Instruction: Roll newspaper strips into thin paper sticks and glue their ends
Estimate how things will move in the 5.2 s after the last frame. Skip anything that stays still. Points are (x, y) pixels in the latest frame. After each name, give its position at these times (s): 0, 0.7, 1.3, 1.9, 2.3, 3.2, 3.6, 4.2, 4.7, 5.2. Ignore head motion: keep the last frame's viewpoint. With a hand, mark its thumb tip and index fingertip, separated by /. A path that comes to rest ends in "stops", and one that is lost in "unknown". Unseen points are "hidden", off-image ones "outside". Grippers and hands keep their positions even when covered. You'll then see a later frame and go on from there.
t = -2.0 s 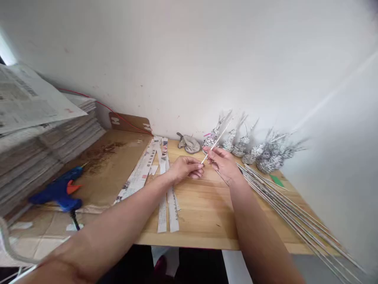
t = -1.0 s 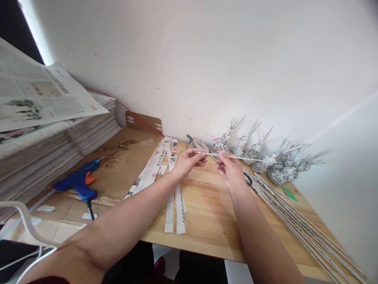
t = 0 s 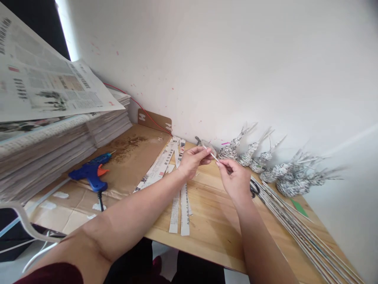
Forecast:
thin rolled paper stick: (224, 166) (223, 182) (242, 231) outside outside outside outside outside outside outside
bunch of wide newspaper strips: (158, 167) (158, 167) (158, 167) (161, 162) (143, 207) (145, 189) (139, 198) stops
left hand: (211, 150)/(210, 152) (212, 151)/(211, 151) (236, 172)/(232, 167) (224, 202)/(222, 192) (154, 209)/(161, 199) (13, 246)/(48, 219) outside/(24, 242) outside outside outside
right hand: (219, 164)/(217, 162) (215, 164)/(212, 167) (233, 166)/(229, 158) (153, 219)/(146, 206) (140, 201)/(139, 187) (139, 180)/(140, 178) outside/(10, 221) outside outside (74, 192)/(96, 175)

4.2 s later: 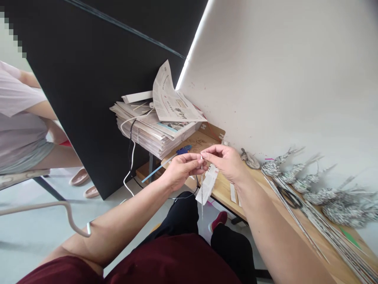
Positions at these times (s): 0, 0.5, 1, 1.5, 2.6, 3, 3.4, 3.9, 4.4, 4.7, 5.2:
thin rolled paper stick: (202, 190) (190, 191) (174, 186) (176, 185) (211, 202) (208, 202) (207, 202) (204, 202) (201, 202) (200, 201) (194, 197)
blue hot glue gun: (184, 150) (184, 150) (186, 153) (214, 142) (257, 184) (255, 184) (253, 184) (251, 182) (248, 181) (246, 181) (239, 181)
left hand: (204, 161)/(205, 158) (196, 157)/(196, 155) (175, 153)/(175, 152) (180, 152)/(180, 150) (223, 166)/(219, 161) (221, 166)/(217, 161) (220, 166)/(216, 161) (217, 167)/(214, 162) (214, 167)/(211, 162) (212, 166)/(210, 162) (204, 164)/(202, 159)
right hand: (203, 154)/(202, 154) (194, 149)/(196, 155) (185, 160)/(192, 156) (211, 150)/(213, 148) (251, 202)/(240, 192) (249, 201)/(238, 196) (247, 200)/(237, 198) (244, 199)/(235, 199) (241, 198)/(234, 200) (239, 198)/(233, 199) (233, 195)/(226, 192)

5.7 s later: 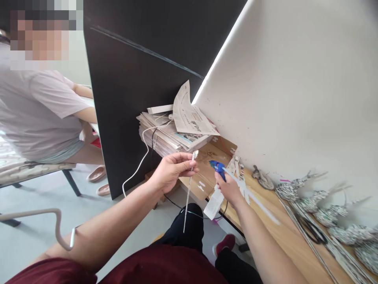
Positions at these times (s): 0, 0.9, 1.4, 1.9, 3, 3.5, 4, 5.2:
thin rolled paper stick: (188, 192) (210, 198) (264, 200) (263, 205) (254, 220) (252, 202) (255, 216) (229, 206)
blue hot glue gun: (219, 168) (206, 165) (201, 163) stops
bunch of wide newspaper strips: (219, 193) (226, 179) (232, 193) stops
left hand: (195, 162)/(193, 158) (218, 167)/(215, 163) (268, 192)/(260, 186) (269, 197)/(260, 193) (273, 208)/(261, 197) (281, 213)/(271, 206) (289, 228)/(287, 222) (275, 225)/(280, 226)
right hand: (216, 172)/(214, 174) (223, 184)/(216, 184) (266, 205)/(261, 204) (269, 213)/(260, 214) (277, 197)/(275, 199) (292, 214)/(281, 208) (302, 229)/(299, 228) (294, 233)/(291, 230)

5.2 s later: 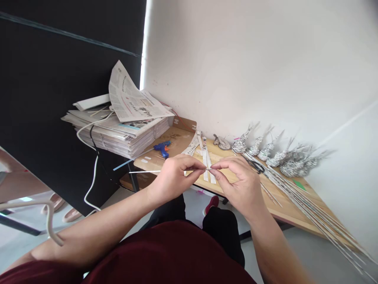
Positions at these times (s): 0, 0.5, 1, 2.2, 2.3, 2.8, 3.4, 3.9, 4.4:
thin rolled paper stick: (168, 170) (180, 166) (194, 170) (212, 176) (211, 175) (246, 171) (246, 167) stops
left hand: (204, 170)/(207, 169) (200, 163)/(200, 160) (190, 137)/(192, 138) (209, 154)/(209, 155) (210, 156)/(210, 156) (204, 159)/(203, 162) (193, 160)/(192, 167) (162, 156)/(173, 155) (163, 159)/(170, 160)
right hand: (216, 170)/(214, 169) (224, 167)/(218, 170) (215, 175)/(216, 190) (226, 198)/(216, 198) (228, 199)/(219, 200) (258, 188)/(253, 190) (242, 181)/(245, 184) (244, 182)/(245, 184) (250, 180)/(252, 190)

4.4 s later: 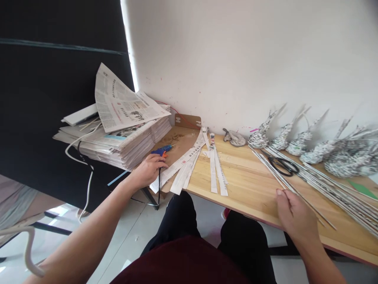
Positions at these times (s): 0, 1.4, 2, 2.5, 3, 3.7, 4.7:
bunch of wide newspaper strips: (184, 163) (190, 162) (195, 167) (195, 162) stops
left hand: (160, 169)/(169, 168) (185, 152)/(183, 154) (204, 158)/(203, 156) (209, 144)/(210, 138) (202, 134)/(203, 129) (204, 138)/(204, 130) unknown
right hand: (278, 192)/(283, 205) (269, 195)/(277, 208) (268, 195)/(278, 209) (267, 194)/(274, 206) (265, 195)/(271, 204) (266, 195)/(273, 205) (267, 195)/(265, 196)

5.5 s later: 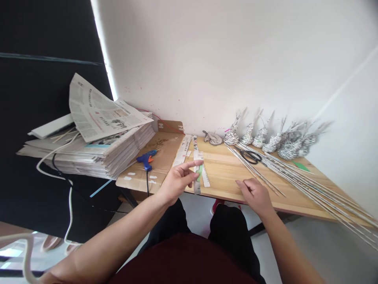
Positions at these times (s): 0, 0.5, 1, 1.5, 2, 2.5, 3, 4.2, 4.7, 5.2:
newspaper strip with green patch: (199, 170) (216, 208) (225, 216) (229, 199) (216, 185) (206, 175) (180, 166) (156, 189) (130, 211) (129, 207)
left hand: (200, 174)/(202, 163) (218, 213)/(225, 199) (228, 226)/(233, 216) (207, 180)/(207, 186) (216, 159)/(216, 162) (196, 138)/(197, 140) (183, 141)/(185, 143) (165, 156)/(167, 160) (146, 184)/(146, 187) (142, 179)/(143, 183)
right hand: (239, 183)/(246, 194) (238, 201)/(236, 217) (235, 177)/(230, 185) (229, 182)/(224, 188) (212, 194)/(208, 198) (217, 222)/(214, 226) (196, 218)/(197, 217) unknown

